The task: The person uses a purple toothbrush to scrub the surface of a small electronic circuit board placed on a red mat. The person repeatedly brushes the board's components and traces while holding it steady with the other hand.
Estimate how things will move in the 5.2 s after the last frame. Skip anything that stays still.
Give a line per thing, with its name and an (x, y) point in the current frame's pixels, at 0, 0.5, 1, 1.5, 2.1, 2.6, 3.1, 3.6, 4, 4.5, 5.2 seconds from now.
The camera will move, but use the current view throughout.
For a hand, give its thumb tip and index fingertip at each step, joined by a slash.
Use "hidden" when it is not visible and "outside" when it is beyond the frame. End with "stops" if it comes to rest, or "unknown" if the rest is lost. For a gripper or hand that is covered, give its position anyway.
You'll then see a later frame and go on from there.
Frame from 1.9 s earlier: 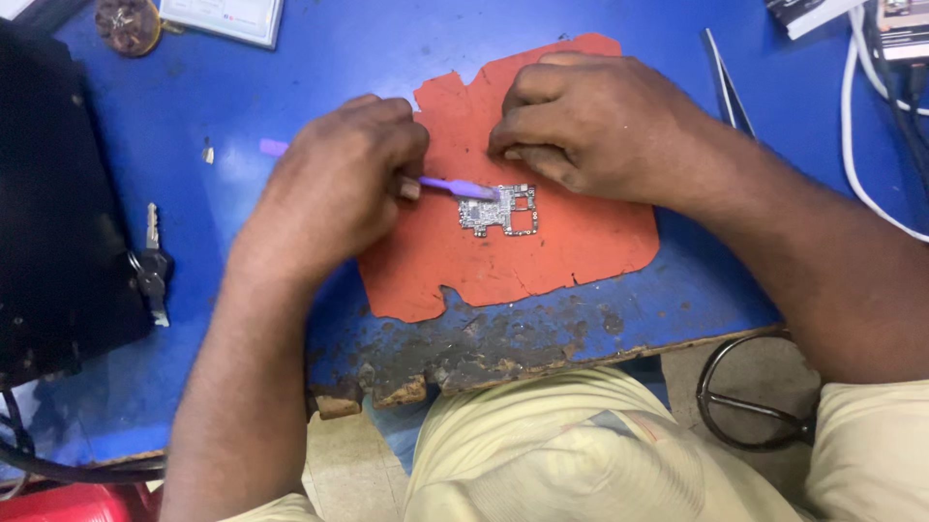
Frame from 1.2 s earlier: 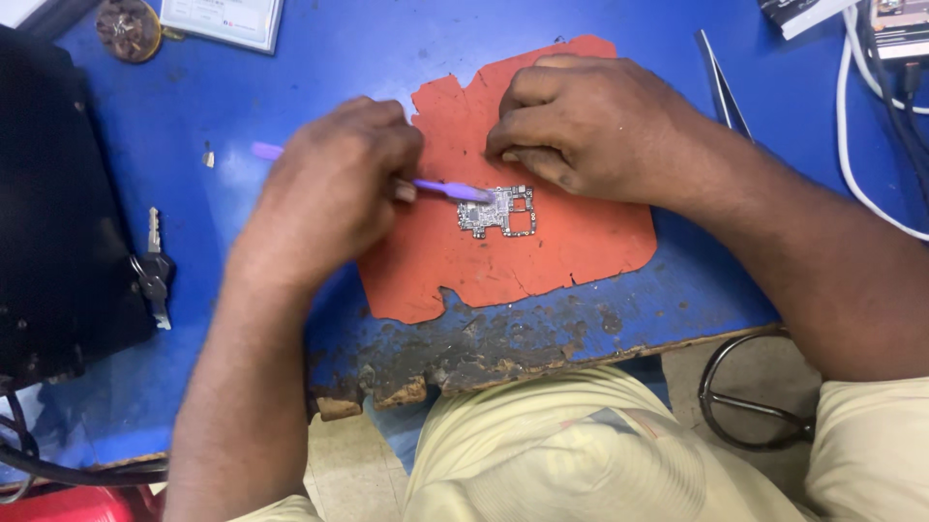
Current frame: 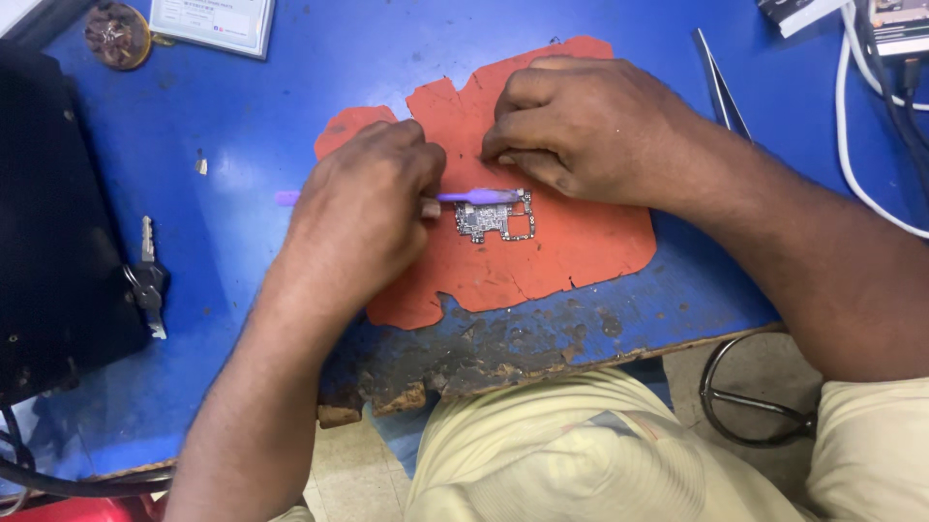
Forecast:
purple toothbrush: (399, 197) (375, 183) (400, 197) (369, 176) (366, 149) (366, 147) (367, 159) (398, 177) (385, 175) (398, 178) (409, 181)
left hand: (424, 197)/(418, 193) (407, 187)/(392, 184) (425, 205)/(419, 201) (397, 187)/(389, 182) (374, 155)/(377, 154) (392, 159)/(388, 168) (402, 176)/(397, 173) (419, 199)/(434, 194) (409, 195)/(409, 200) (419, 197)/(426, 197) (426, 199)/(432, 202)

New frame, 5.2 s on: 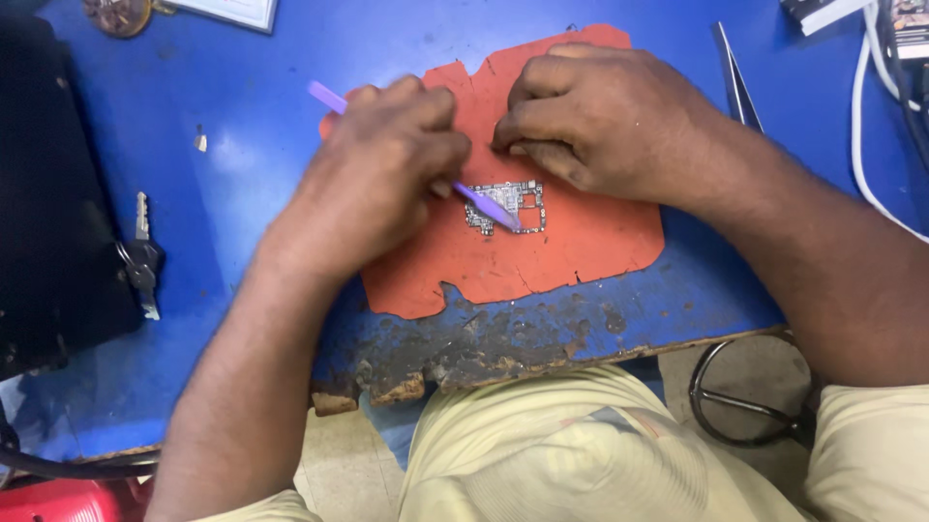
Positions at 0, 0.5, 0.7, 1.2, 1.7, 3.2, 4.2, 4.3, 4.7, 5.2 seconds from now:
purple toothbrush: (415, 158) (386, 135) (417, 157) (397, 146) (403, 150) (406, 150) (575, 115) (594, 108) (566, 127) (592, 117)
left hand: (432, 178)/(439, 180) (408, 150)/(414, 158) (430, 175)/(438, 181) (421, 158)/(422, 163) (433, 160)/(438, 165) (435, 158)/(438, 161) (434, 110)/(440, 88) (435, 113)/(450, 95) (496, 226)/(486, 154) (509, 222)/(480, 151)
right hand: (528, 158)/(507, 143) (525, 153)/(508, 141) (528, 157)/(506, 144) (525, 155)/(504, 140) (524, 156)/(504, 141) (525, 149)/(506, 135) (591, 133)/(581, 98) (607, 112)/(599, 104) (569, 152)/(568, 127) (594, 140)/(595, 115)

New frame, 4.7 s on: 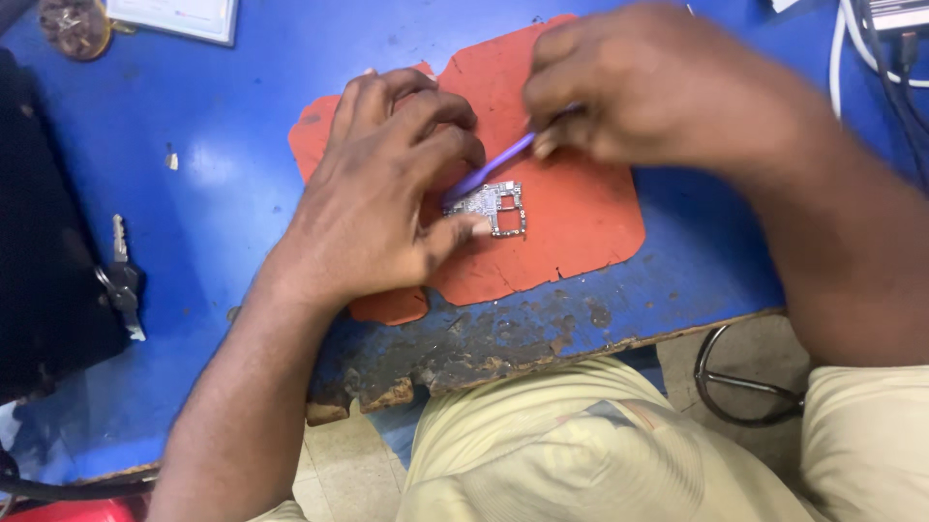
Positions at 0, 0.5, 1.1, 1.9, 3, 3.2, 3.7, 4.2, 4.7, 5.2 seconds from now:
purple toothbrush: (549, 129) (574, 118) (556, 124) (559, 120) (557, 126) (575, 115) (552, 133) (579, 116) (555, 131) (554, 142)
small circuit board: (485, 210) (488, 199) stops
left hand: (483, 233)/(469, 160) (498, 226)/(464, 158) (504, 218)/(465, 156) (499, 219)/(467, 155) stops
right hand: (553, 153)/(551, 128) (577, 140)/(577, 115) (536, 154)/(536, 132) (538, 152)/(539, 127) (548, 154)/(541, 127) (568, 139)/(563, 113) (536, 151)/(529, 147) (571, 144)/(569, 118) (536, 153)/(521, 139) (542, 166)/(534, 142)

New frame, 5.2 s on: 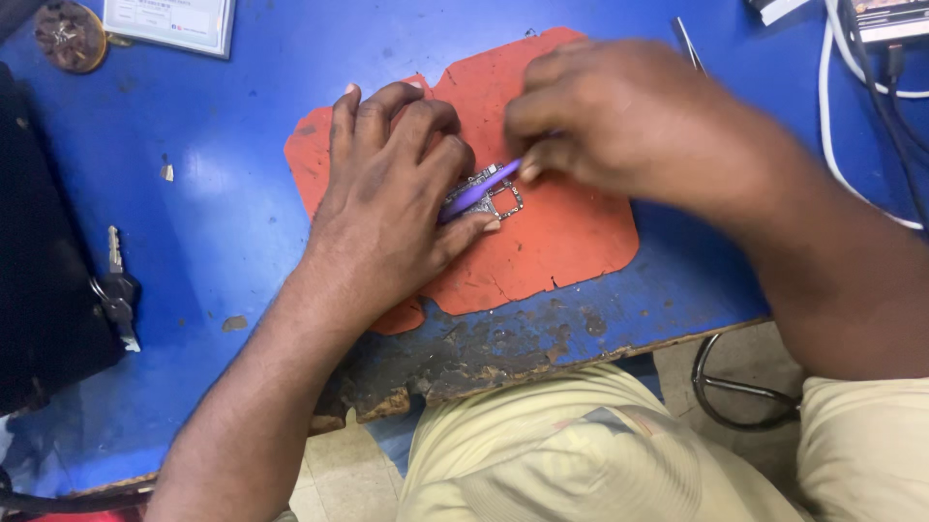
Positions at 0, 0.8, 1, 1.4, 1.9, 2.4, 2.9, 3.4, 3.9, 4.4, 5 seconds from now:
purple toothbrush: (544, 145) (562, 119) (540, 139) (537, 140) (561, 120) (542, 126) (553, 126) (558, 115) (544, 115) (553, 98) (549, 111)
left hand: (489, 227)/(456, 165) (491, 227)/(458, 160) (491, 227)/(462, 159) (494, 224)/(461, 160) (484, 231)/(454, 165) (486, 231)/(454, 163) (470, 246)/(459, 175) (458, 241)/(469, 186) (452, 233)/(455, 183) (423, 220)/(452, 181) (475, 232)/(453, 183)
right hand: (533, 169)/(524, 146) (551, 150)/(545, 124) (516, 179)/(511, 152) (517, 172)/(510, 154) (554, 152)/(548, 122) (531, 145)/(516, 131) (549, 148)/(539, 123) (554, 152)/(544, 123) (554, 145)/(536, 128) (545, 128)/(536, 110) (525, 152)/(530, 130)

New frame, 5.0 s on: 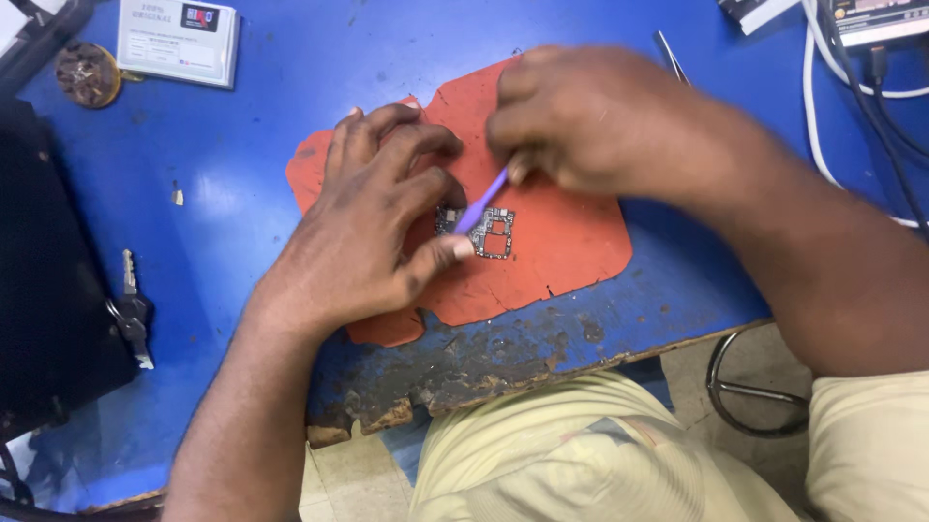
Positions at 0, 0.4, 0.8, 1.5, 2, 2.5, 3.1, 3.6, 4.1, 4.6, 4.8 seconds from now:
purple toothbrush: (539, 135) (534, 132) (519, 148) (527, 159) (538, 141) (521, 178) (534, 147) (541, 151) (554, 136) (537, 166) (539, 159)
left hand: (470, 252)/(448, 205) (431, 213)/(437, 203) (415, 211)/(430, 204) (418, 216)/(434, 207) (420, 211)/(436, 206) (420, 216)/(439, 206) (422, 216)/(441, 206) (423, 214)/(438, 205) (426, 218)/(437, 210) stops
right hand: (517, 174)/(520, 153) (517, 159)/(515, 148) (510, 168)/(505, 154) (517, 191)/(497, 171) (529, 154)/(521, 136) (513, 201)/(505, 190) (527, 165)/(513, 149) (538, 171)/(527, 162) (542, 165)/(532, 153) (540, 194)/(535, 179) (536, 188)/(531, 176)

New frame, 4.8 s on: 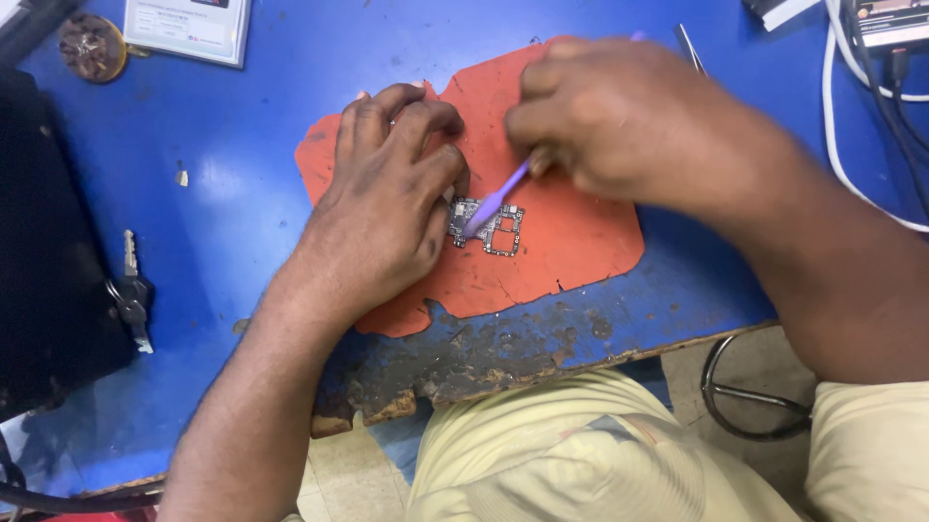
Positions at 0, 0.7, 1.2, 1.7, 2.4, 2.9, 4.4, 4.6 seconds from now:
purple toothbrush: (555, 135) (537, 148) (550, 119) (535, 150) (542, 131) (546, 140) (559, 127) (551, 153)
small circuit board: (485, 225) (486, 226) (482, 224) (483, 228) (482, 226) (478, 250) (478, 241) (478, 241)
left hand: (441, 196)/(455, 181) (478, 192)/(456, 170) (474, 193)/(453, 175) (479, 191)/(455, 171) (431, 158)/(410, 138) (472, 466)/(453, 452) (410, 418)/(407, 403) unknown
right hand: (551, 166)/(546, 153) (529, 180)/(521, 162) (530, 143)/(531, 126) (537, 182)/(517, 166) (530, 148)/(530, 134) (536, 155)/(534, 143) (557, 138)/(543, 123) (563, 159)/(533, 146)

